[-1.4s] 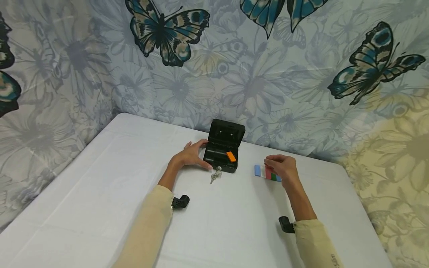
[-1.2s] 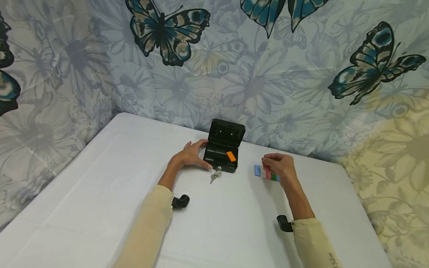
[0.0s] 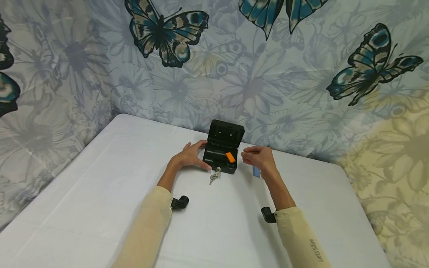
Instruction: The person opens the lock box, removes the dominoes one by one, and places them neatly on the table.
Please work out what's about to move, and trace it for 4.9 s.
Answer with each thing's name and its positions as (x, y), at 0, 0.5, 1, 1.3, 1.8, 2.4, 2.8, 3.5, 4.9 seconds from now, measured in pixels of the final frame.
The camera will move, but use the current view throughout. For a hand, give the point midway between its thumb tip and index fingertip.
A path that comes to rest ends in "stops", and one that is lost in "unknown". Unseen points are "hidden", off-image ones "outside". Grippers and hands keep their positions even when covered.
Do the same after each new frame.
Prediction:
orange domino: (231, 157) (231, 157) (231, 157) (231, 157) (230, 156) (229, 155) (229, 153) (235, 153) (252, 157)
right hand: (249, 152) (242, 151) (239, 152) (236, 154) (234, 154) (233, 152) (234, 149) (242, 150) (259, 155)

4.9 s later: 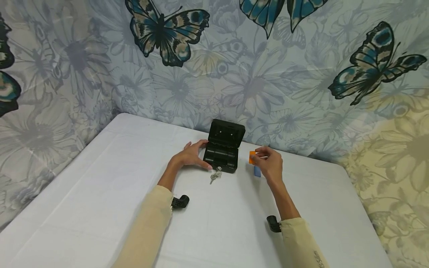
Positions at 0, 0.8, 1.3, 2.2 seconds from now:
orange domino: (253, 157) (270, 164) (285, 171) (284, 177)
right hand: (259, 154) (278, 161) (294, 168) (293, 177)

